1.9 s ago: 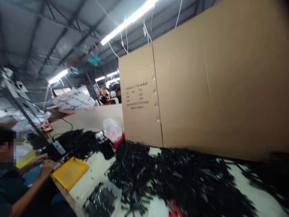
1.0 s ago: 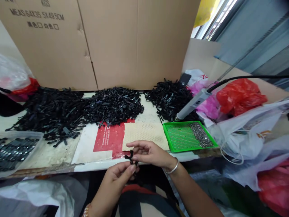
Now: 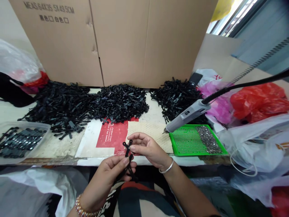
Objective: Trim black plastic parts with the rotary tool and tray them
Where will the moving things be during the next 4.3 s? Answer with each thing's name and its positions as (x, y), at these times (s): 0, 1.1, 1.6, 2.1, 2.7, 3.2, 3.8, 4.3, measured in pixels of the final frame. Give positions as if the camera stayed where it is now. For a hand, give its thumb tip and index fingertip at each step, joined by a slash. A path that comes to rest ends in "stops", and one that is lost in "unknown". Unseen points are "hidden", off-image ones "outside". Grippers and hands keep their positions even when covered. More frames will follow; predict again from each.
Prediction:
grey electric rotary tool: (187, 116) (187, 116) (187, 116) (187, 116) (187, 116) (187, 116) (187, 116) (206, 102)
black plastic linkage assembly: (129, 157) (130, 152) (130, 151) (127, 151) (118, 152) (120, 153) (135, 142) (162, 130)
left hand: (131, 159)/(136, 164) (132, 154)/(134, 157) (132, 153)/(134, 155) (129, 154)/(130, 154) (120, 149)/(113, 142) (122, 154)/(119, 151) (137, 144)/(137, 142) (163, 130)/(163, 131)
right hand: (130, 149)/(128, 140) (128, 148)/(127, 139) (129, 146)/(128, 138) (126, 148)/(128, 138) (123, 150)/(126, 147) (125, 154)/(124, 145) (151, 154)/(156, 139) (186, 111)/(188, 102)

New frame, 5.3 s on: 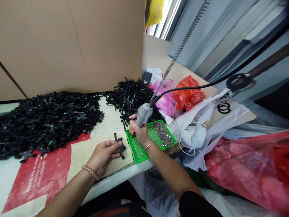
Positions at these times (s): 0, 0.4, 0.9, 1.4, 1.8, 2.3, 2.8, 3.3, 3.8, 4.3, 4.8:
grey electric rotary tool: (143, 116) (141, 117) (148, 115) (139, 115) (138, 116) (140, 118) (133, 119) (148, 116) (145, 119) (143, 120) (142, 122)
right hand: (131, 121)/(129, 118) (130, 122)/(128, 119) (135, 118)/(134, 111) (125, 118)/(125, 114) (125, 119)/(124, 115) (126, 121)/(125, 116) (119, 125)/(120, 121) (130, 121)/(130, 115) (132, 123)/(131, 119) stops

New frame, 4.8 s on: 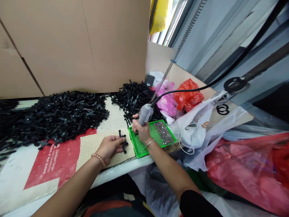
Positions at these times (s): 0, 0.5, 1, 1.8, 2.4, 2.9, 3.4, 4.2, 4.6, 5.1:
grey electric rotary tool: (144, 116) (148, 115) (145, 118) (143, 119) hidden hidden (150, 110) (147, 117) stops
right hand: (134, 120)/(134, 117) (133, 122)/(132, 116) (131, 124)/(131, 120) (128, 127)/(128, 123) unknown

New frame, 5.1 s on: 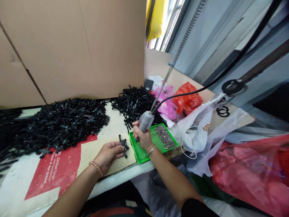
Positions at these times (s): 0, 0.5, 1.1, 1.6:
right hand: (134, 126)/(134, 124) (129, 124)/(128, 122) (128, 124)/(128, 122) (126, 126)/(126, 124)

